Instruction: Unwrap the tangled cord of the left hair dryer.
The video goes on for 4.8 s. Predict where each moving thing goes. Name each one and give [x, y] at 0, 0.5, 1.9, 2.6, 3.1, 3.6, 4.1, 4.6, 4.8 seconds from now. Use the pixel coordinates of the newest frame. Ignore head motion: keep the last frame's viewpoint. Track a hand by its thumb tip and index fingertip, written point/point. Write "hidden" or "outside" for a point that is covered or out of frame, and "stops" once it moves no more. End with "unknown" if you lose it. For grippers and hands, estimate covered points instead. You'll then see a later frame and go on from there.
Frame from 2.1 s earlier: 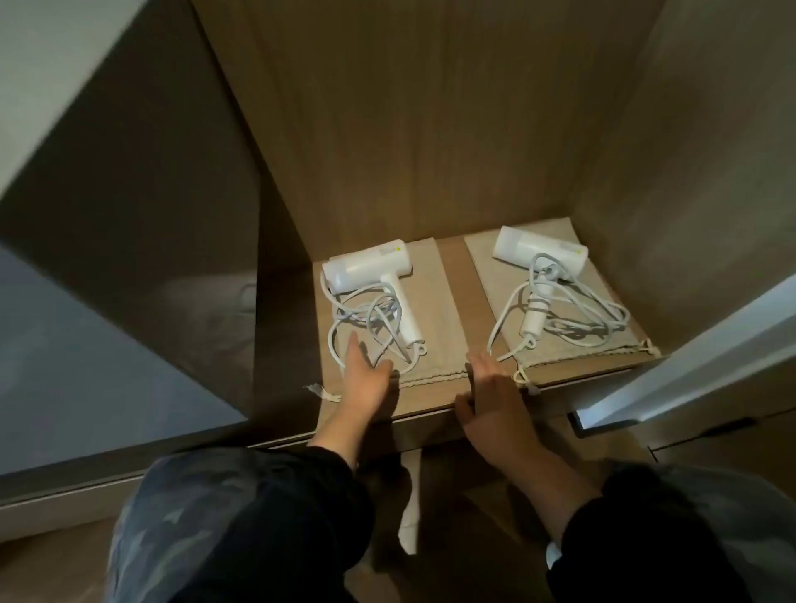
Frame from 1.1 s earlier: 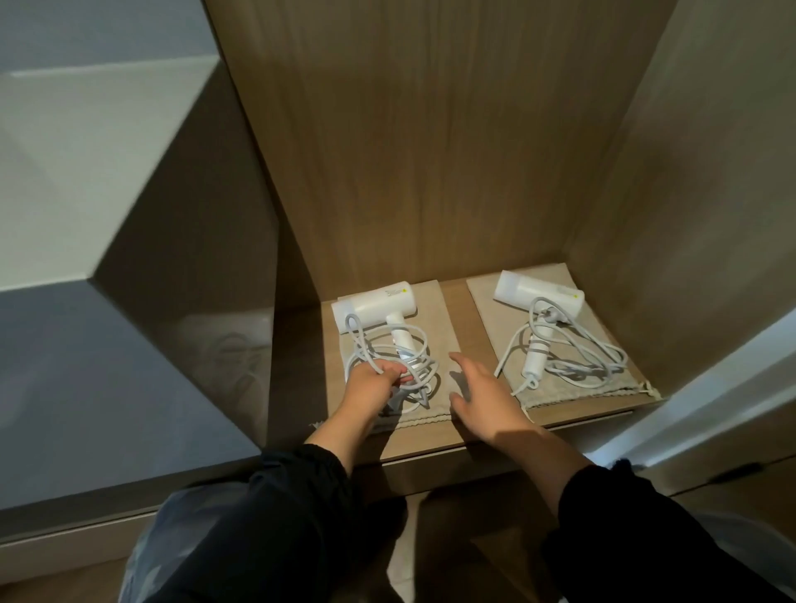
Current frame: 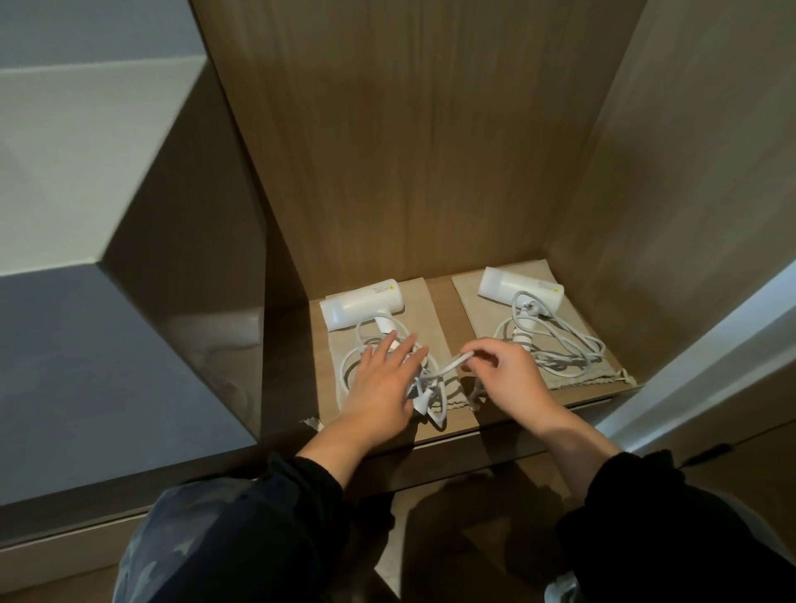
white hair dryer power cord: [430, 377] [439, 378] [443, 427] [442, 416] [445, 405] [456, 415] [471, 417] [479, 406] [481, 402]
left hand: [411, 392]/[425, 337] [431, 375]/[411, 371] [433, 417]/[444, 422] [418, 385]/[432, 392] [421, 374]/[436, 381] [421, 391]/[435, 397] [465, 408]/[465, 361] [428, 469]/[447, 426] [433, 435]/[438, 427]
right hand: [469, 356]/[458, 349] [495, 370]/[480, 359] [509, 424]/[491, 430] [519, 440]/[496, 430] [473, 449]/[455, 422] [476, 424]/[472, 434] [500, 402]/[494, 418] [529, 371]/[512, 382] [533, 369]/[513, 376]

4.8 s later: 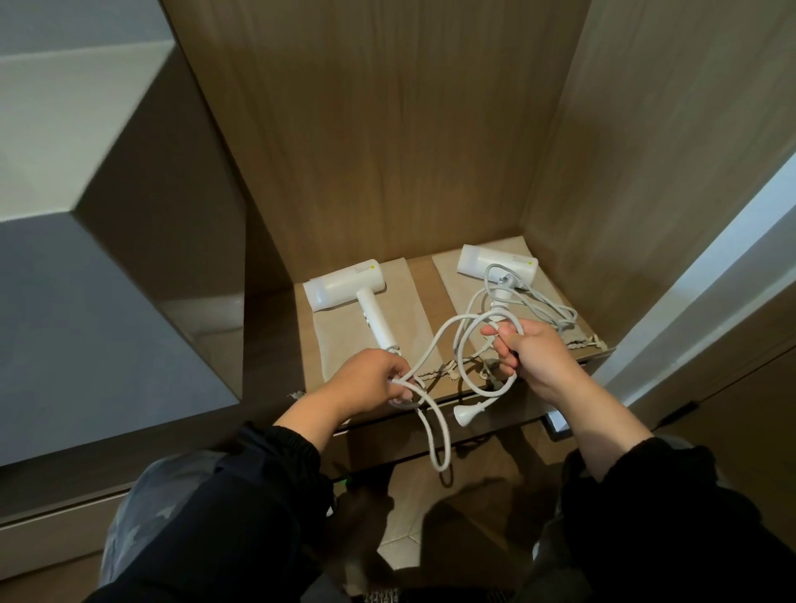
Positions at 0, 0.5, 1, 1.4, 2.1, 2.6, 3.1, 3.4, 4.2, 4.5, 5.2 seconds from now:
white hair dryer power cord: [453, 363] [447, 361] [441, 346] [442, 363] [451, 370] [439, 361] [447, 346] [451, 328] [436, 330] [437, 331] [450, 336]
left hand: [410, 396]/[414, 389] [391, 339]/[398, 351] [380, 319]/[391, 329] [402, 342]/[413, 351] [402, 340]/[407, 353] [396, 346]/[403, 354] [407, 330]/[407, 348] [367, 306]/[376, 325] [390, 292]/[402, 311] [408, 296]/[414, 317] [395, 328]/[405, 304]
right hand: [500, 330]/[482, 336] [524, 374]/[515, 381] [492, 377]/[490, 386] [482, 332]/[482, 338] [475, 332]/[478, 341] [512, 329]/[489, 287] [508, 301]/[484, 282] [550, 325]/[540, 304] [496, 305]/[471, 273] [433, 300]/[423, 276] [486, 289]/[466, 293]

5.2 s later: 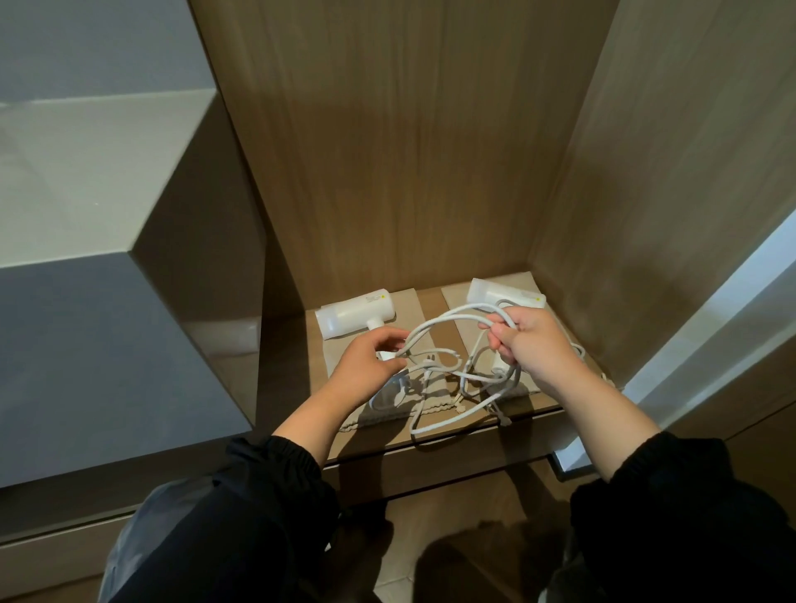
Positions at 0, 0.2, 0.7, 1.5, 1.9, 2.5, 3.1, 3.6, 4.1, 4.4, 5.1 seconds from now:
white hair dryer power cord: [460, 370] [459, 371] [461, 375] [456, 396] [452, 392] [450, 395] [449, 394] [450, 394] [444, 383] [459, 371] [447, 379]
left hand: [406, 360]/[417, 337] [402, 365]/[409, 338] [414, 350]/[427, 346] [436, 378]/[441, 342] [407, 380]/[407, 370] [397, 361]/[398, 363] [383, 334]/[395, 347] [441, 359]/[434, 350] [401, 333]/[404, 329] [462, 385]/[439, 384] [400, 336]/[397, 370]
right hand: [497, 325]/[477, 329] [497, 330]/[479, 337] [483, 335]/[477, 347] [465, 348]/[479, 382] [481, 355]/[483, 391] [488, 360]/[500, 392] [494, 353]/[481, 375] [468, 352]/[464, 379] [496, 349]/[493, 374] [472, 339]/[468, 365] [517, 335]/[502, 352]

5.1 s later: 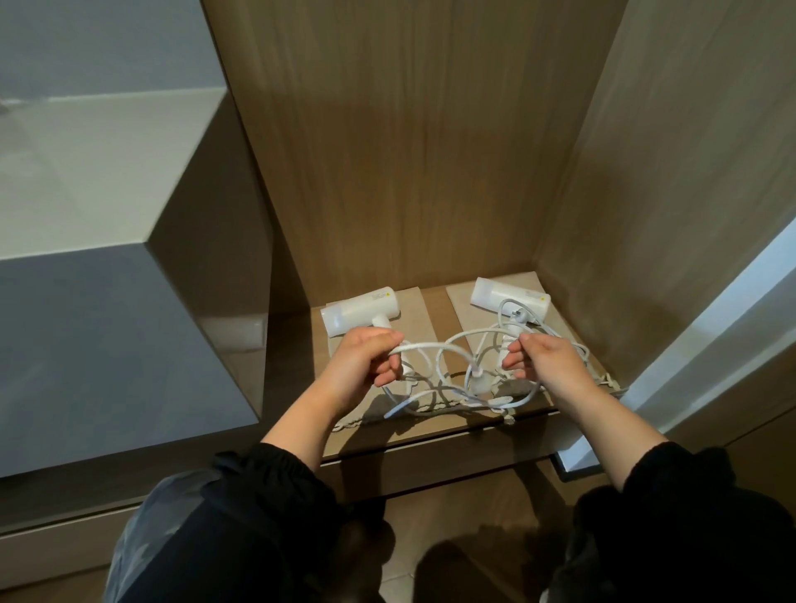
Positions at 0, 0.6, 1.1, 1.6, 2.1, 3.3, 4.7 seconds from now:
white hair dryer power cord: [451, 375] [436, 388] [446, 376] [451, 369] [440, 368] [439, 400] [442, 370]
left hand: [405, 332]/[402, 365] [323, 313]/[344, 327] [406, 347]/[422, 350] [432, 401]/[440, 391] [404, 372]/[412, 366] [395, 388]/[408, 384] [391, 356]/[394, 347]
right hand: [522, 333]/[506, 350] [528, 338]/[513, 348] [507, 345]/[489, 352] [510, 314]/[488, 319] [489, 346]/[478, 352] [474, 361]/[463, 368] [468, 374]/[465, 387]

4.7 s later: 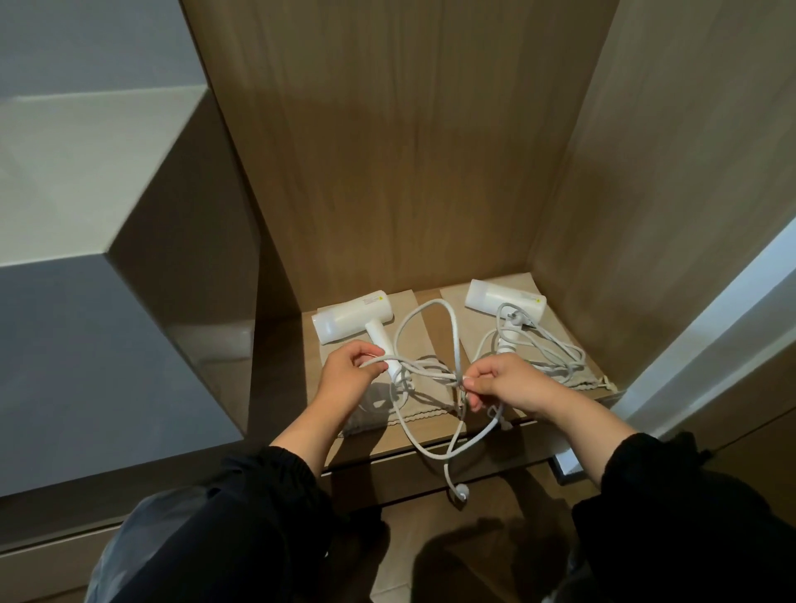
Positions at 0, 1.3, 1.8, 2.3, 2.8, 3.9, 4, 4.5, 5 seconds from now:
white hair dryer power cord: [437, 377] [435, 394] [432, 397] [437, 405] [436, 399] [439, 425] [437, 424] [441, 440] [439, 443]
left hand: [384, 364]/[386, 354] [384, 362]/[400, 365] [379, 343]/[396, 348] [406, 384]/[416, 401] [371, 337]/[386, 338] [408, 338]/[418, 357] [384, 334]/[400, 347] [421, 367]/[429, 380] [409, 354]/[415, 357]
right hand: [463, 381]/[461, 395] [472, 394]/[466, 386] [467, 394]/[473, 385] [474, 385]/[471, 378] [484, 380]/[479, 374] [470, 375]/[464, 373] [478, 379]/[472, 378] [475, 379]/[469, 378] [475, 386]/[469, 384]

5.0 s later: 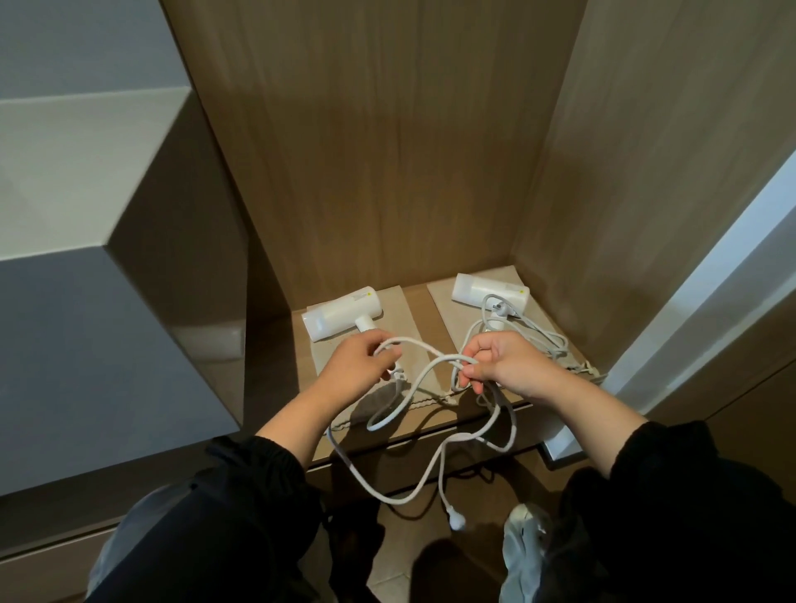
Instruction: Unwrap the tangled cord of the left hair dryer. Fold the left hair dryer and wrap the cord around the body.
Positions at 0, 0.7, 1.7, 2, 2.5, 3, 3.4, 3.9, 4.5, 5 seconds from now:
white hair dryer: [354, 317] [354, 317] [354, 317] [354, 317] [354, 317] [354, 317] [354, 317] [354, 317] [353, 294] [356, 298]
white hair dryer power cord: [430, 428] [439, 429] [412, 442] [385, 417] [381, 401] [414, 408] [392, 414] [393, 417] [378, 459] [379, 448]
left hand: [399, 344]/[404, 347] [421, 354]/[426, 369] [333, 321]/[352, 324] [352, 308]/[371, 315] [393, 314]/[405, 324] [396, 360]/[399, 385] [409, 388]/[412, 392] [363, 382]/[367, 367] [374, 393]/[369, 364] [374, 393]/[369, 365]
right hand: [462, 372]/[457, 370] [460, 364]/[460, 363] [501, 417]/[499, 408] [500, 430]/[483, 428] [443, 312]/[432, 325] [464, 351]/[455, 346] [454, 394]/[469, 401] [440, 394]/[443, 400] [377, 364]/[395, 360] [390, 363]/[395, 368]

